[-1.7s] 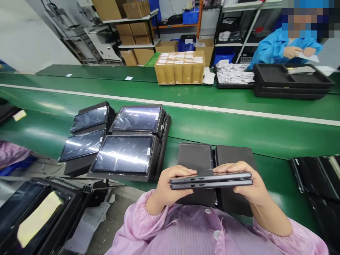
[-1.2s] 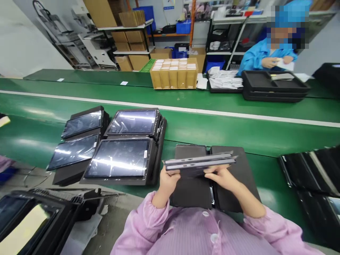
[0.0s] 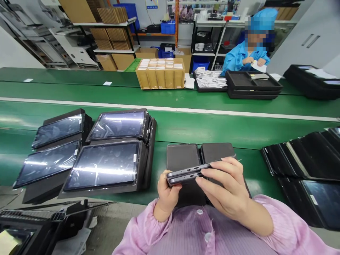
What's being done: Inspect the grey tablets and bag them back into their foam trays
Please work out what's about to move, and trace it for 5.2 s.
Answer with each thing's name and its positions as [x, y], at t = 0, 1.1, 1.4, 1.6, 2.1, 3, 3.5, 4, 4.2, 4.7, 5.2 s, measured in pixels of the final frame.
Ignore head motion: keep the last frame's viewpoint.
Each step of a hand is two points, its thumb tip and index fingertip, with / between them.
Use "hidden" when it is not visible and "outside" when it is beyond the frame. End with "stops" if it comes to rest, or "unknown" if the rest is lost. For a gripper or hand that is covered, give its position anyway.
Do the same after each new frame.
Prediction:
grey tablet in clear film: [192, 178] [183, 167] [199, 179] [199, 181] [197, 175] [199, 175] [200, 177] [200, 177] [200, 177] [198, 179] [213, 191]
grey tablet in clear film: [192, 171] [183, 147] [206, 178] [204, 179] [201, 174] [204, 174] [204, 176] [204, 176] [204, 176] [203, 178] [219, 190]
left hand: [179, 183]/[177, 182] [166, 163]/[165, 164] [185, 148]/[180, 146] [187, 144]/[186, 137] [189, 142]/[187, 137] [190, 142]/[188, 136] [194, 147]/[188, 136] [193, 147]/[189, 135] [195, 151]/[190, 134] [196, 175]/[190, 154] [194, 153]/[197, 136]
right hand: [207, 182]/[198, 184] [210, 177]/[208, 161] [203, 184]/[199, 170] [197, 174]/[196, 168] [191, 142]/[189, 137] [192, 141]/[190, 137] [194, 148]/[191, 136] [195, 148]/[191, 135] [196, 151]/[190, 135] [199, 173]/[195, 154] [204, 144]/[198, 130]

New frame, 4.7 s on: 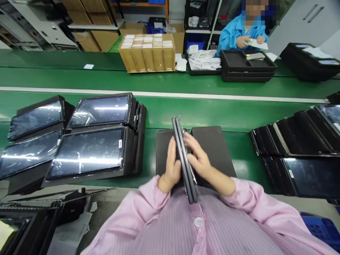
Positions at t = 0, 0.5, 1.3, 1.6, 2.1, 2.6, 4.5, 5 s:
grey tablet in clear film: [182, 161] [192, 171] [198, 149] [200, 146] [195, 142] [181, 139] [194, 193] [202, 170]
grey tablet in clear film: [187, 160] [198, 169] [204, 143] [205, 139] [201, 133] [187, 130] [210, 196] hidden
left hand: [180, 158]/[175, 138] [172, 134]/[178, 117] [177, 122]/[179, 115] [179, 120]/[180, 118] [173, 118]/[174, 116] [160, 112]/[162, 116] [171, 151]/[173, 159] [194, 189]/[189, 162]
right hand: [183, 155]/[180, 138] [185, 125]/[180, 111] [182, 117]/[181, 107] [185, 119]/[184, 110] [200, 145]/[186, 131] [182, 160]/[188, 164] [228, 168]/[224, 162] [227, 144]/[238, 155]

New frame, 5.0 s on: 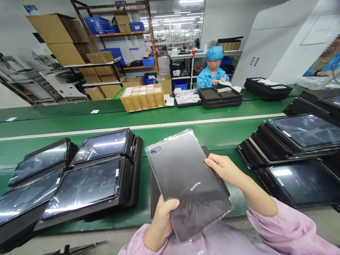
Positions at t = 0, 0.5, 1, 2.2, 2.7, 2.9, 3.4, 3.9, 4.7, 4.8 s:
grey tablet in clear film: [189, 186] [188, 172] [179, 187] [184, 168] [181, 156] [176, 166] [166, 186] [166, 179] stops
grey tablet in clear film: hidden hidden hidden [199, 164] [199, 164] [199, 164] [199, 164] [204, 171] [212, 162] [211, 163]
left hand: [180, 202]/[178, 180] [181, 198]/[182, 183] [164, 188]/[164, 185] [170, 190]/[169, 181] [183, 187]/[181, 166] [169, 187]/[169, 170] [155, 186]/[153, 183] [195, 173]/[186, 165] unknown
right hand: [204, 159]/[215, 167] [168, 235]/[177, 242] [195, 174]/[192, 174] unknown

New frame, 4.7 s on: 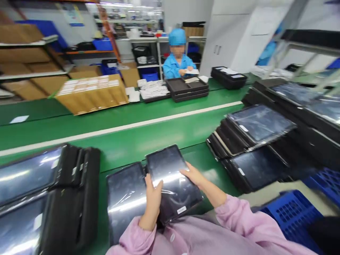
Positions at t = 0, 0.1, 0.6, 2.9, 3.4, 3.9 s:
grey tablet in clear film: [173, 183] [171, 185] [185, 180] hidden [304, 193] [286, 174]
right hand: [178, 170]/[178, 164] [181, 173]/[180, 166] [201, 181]/[195, 177] unknown

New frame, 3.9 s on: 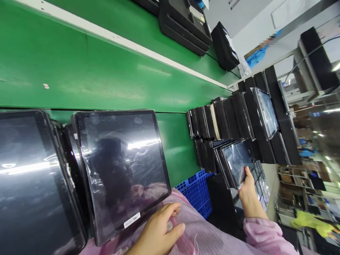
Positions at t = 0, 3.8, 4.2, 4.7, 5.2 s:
left hand: [180, 231]/[183, 211] outside/[106, 239] outside unknown
right hand: [243, 167]/[237, 165] [214, 177]/[207, 161] [73, 183]/[74, 162] [92, 176]/[96, 155] [0, 188]/[41, 146]

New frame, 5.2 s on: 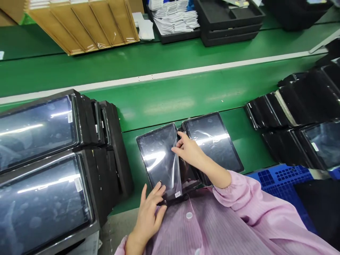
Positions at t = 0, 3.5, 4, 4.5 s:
grey tablet in clear film: [166, 161] hidden hidden [176, 179]
left hand: [163, 204]/[164, 203] [157, 173]/[149, 172] unknown

